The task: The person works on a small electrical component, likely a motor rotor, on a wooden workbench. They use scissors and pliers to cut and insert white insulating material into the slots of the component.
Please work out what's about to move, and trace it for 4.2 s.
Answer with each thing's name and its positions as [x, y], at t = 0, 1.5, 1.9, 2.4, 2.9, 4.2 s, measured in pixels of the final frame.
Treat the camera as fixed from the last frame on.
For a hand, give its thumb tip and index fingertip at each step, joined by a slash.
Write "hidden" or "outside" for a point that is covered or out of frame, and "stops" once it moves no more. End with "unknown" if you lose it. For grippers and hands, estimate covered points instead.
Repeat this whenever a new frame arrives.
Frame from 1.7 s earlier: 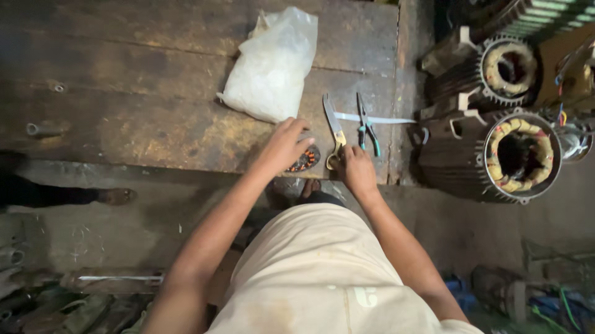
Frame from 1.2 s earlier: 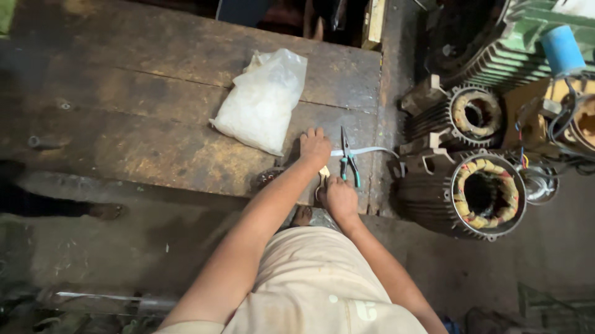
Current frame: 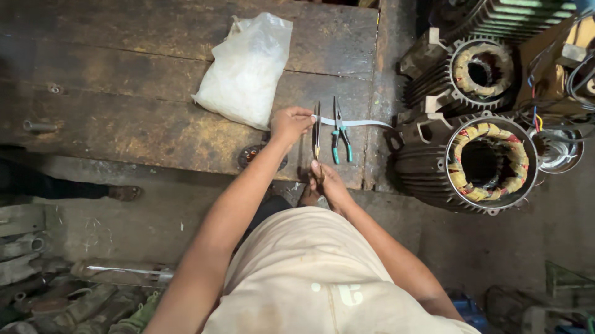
long white insulation strip: [353, 122] [342, 127] stops
small white insulation piece: hidden [274, 174] [274, 177] [257, 182] [261, 176] [252, 159]
left hand: [314, 119]/[312, 115] [275, 175]/[276, 171] [273, 180]/[275, 176] [259, 183]/[259, 178] [262, 177]/[266, 172] [254, 162]/[255, 150]
right hand: [314, 163]/[312, 176] [273, 188]/[273, 180] [274, 182]/[273, 178] [257, 189]/[258, 184] [260, 182]/[259, 177] [261, 165]/[259, 159]

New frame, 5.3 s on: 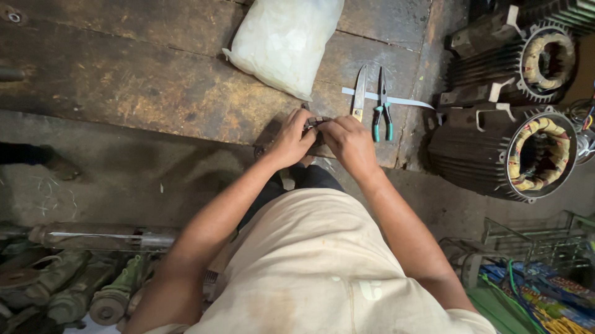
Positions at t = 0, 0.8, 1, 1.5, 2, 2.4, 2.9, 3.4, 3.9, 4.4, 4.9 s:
gold-handled scissors: [358, 107] [358, 107] [358, 107] [358, 107] [358, 107] [358, 107] [361, 112] [368, 132] [363, 149] [358, 125] [373, 120]
small copper-wound rotor: [314, 130] [310, 132] [314, 132] [313, 134] [317, 148] [319, 128] [327, 133] stops
long white insulation strip: [389, 99] [389, 99] [389, 99] [389, 99] [389, 99] [389, 99] [398, 99] [389, 99] [399, 90] [407, 90] [408, 89]
left hand: [313, 130]/[312, 117] [313, 128]/[310, 118] [314, 126]/[311, 114] [312, 136]/[311, 115] [313, 154]/[314, 141] [318, 133]/[313, 120] [349, 100]/[349, 95] [344, 83]/[344, 81] [350, 89]/[347, 81] [362, 91]/[362, 86] [367, 130]/[361, 125]
right hand: [325, 136]/[323, 129] [320, 129]/[328, 119] [319, 127]/[329, 120] [329, 128]/[327, 118] [327, 155]/[328, 142] [326, 133]/[329, 118] [347, 135]/[361, 131] [372, 160]/[365, 163] [365, 177]/[369, 182] [365, 148]/[357, 157] [383, 155]/[384, 141]

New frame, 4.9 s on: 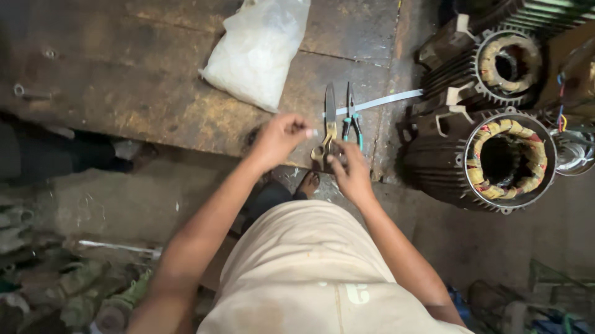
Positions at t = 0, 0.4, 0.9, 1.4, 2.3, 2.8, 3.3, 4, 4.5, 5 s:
small copper-wound rotor: [255, 138] [255, 138] [255, 138] [255, 138] [255, 138] [265, 138] [270, 136] [271, 130] stops
small white insulation piece: [310, 133] [299, 165] [284, 160] [289, 149] [267, 147] [266, 131] [268, 131] hidden hidden hidden
left hand: [308, 135]/[305, 132] [300, 167]/[299, 164] [285, 163]/[285, 160] [284, 158]/[283, 155] [270, 149]/[271, 147] [265, 136]/[264, 120] [269, 136]/[270, 125] [274, 133]/[269, 124] stops
right hand: [330, 159]/[333, 147] [299, 162]/[304, 156] [284, 166]/[285, 158] [288, 151]/[288, 146] [263, 151]/[266, 144] [274, 138]/[273, 130] [279, 139]/[274, 131] stops

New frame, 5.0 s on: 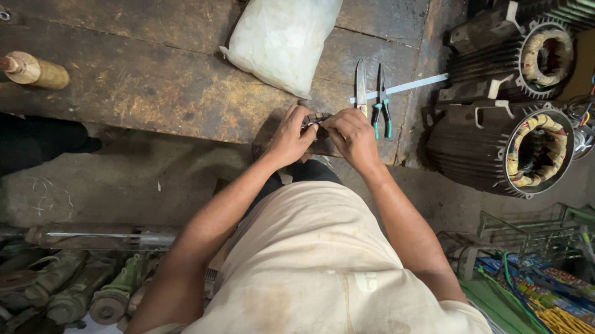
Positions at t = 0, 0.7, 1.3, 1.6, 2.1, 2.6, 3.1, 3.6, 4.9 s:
small copper-wound rotor: [315, 124] [314, 127] [311, 128] [310, 127] [313, 129] [317, 138] [312, 131] [311, 140] [308, 113]
long white insulation strip: [398, 88] [398, 88] [398, 88] [398, 88] [398, 88] [398, 88] [398, 88] [398, 88] [412, 84]
left hand: [314, 126]/[309, 115] [315, 126]/[310, 113] [310, 126]/[306, 113] [311, 125]/[306, 113] [311, 137]/[309, 117] [311, 144]/[309, 123] [311, 147]/[313, 121] [306, 146]/[307, 130] [354, 94]/[355, 90]
right hand: [328, 131]/[327, 125] [325, 127]/[326, 120] [317, 126]/[324, 115] [315, 125]/[322, 115] [329, 130]/[325, 119] [325, 146]/[332, 132] [321, 133]/[322, 118] [319, 147]/[321, 132] [351, 132]/[363, 124]

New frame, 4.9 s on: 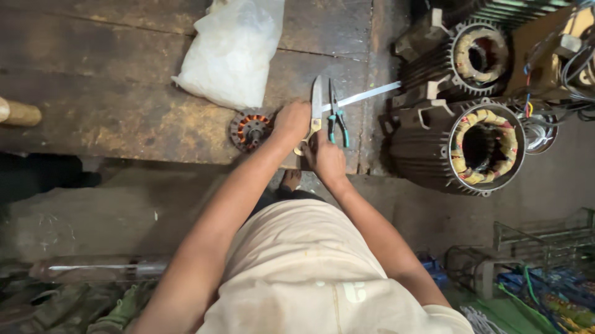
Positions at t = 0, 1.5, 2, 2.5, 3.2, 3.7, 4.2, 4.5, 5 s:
gold-handled scissors: [315, 122] [337, 117] [374, 81] [330, 121] [353, 111] [321, 169] [308, 153] [310, 152] [322, 136]
long white insulation strip: [358, 97] [347, 87] [333, 122] [304, 69] [346, 102] [347, 111] [345, 109] stops
left hand: [304, 113]/[307, 109] [348, 147]/[339, 130] [298, 142]/[296, 138] [293, 107]/[292, 101] [303, 127]/[301, 120] [298, 119]/[295, 115] [297, 122]/[296, 114] [298, 121]/[299, 112] [304, 143]/[302, 136]
right hand: [304, 148]/[316, 140] [333, 140]/[338, 129] [355, 102]/[357, 105] [334, 147]/[344, 130] [352, 137]/[363, 123] [329, 189]/[332, 198] [308, 173]/[311, 185] [309, 175]/[318, 186] [324, 165]/[327, 154]

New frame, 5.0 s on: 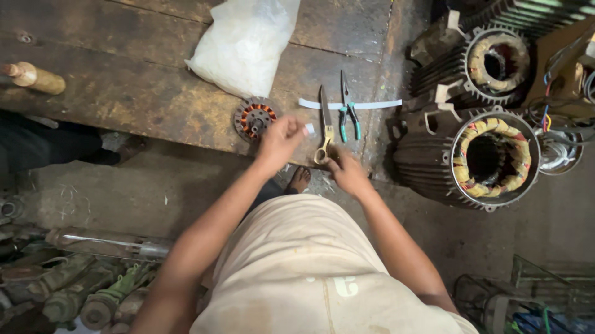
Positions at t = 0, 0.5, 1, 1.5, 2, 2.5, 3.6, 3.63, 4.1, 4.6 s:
gold-handled scissors: [327, 131] [332, 116] stops
small copper-wound rotor: [255, 120] [255, 120] [255, 120] [255, 120] [255, 120] [255, 120] [263, 130] stops
small white insulation piece: [309, 129] [294, 159] [285, 152] [279, 142] [255, 148] [270, 144] [264, 129] [264, 129] [270, 134] [273, 135]
left hand: [306, 133]/[305, 126] [292, 159]/[294, 156] [284, 153]/[286, 150] [270, 154]/[270, 150] [257, 148]/[259, 145] [273, 144]/[273, 142] [257, 134]/[255, 117] [257, 135]/[256, 118] stops
right hand: [326, 158]/[330, 148] [296, 161]/[298, 156] [286, 160]/[286, 152] [282, 144]/[279, 133] [256, 155]/[254, 146] [267, 150]/[268, 141] [268, 131]/[268, 125] [268, 131]/[267, 125] [273, 136]/[271, 129] [277, 137]/[274, 129]

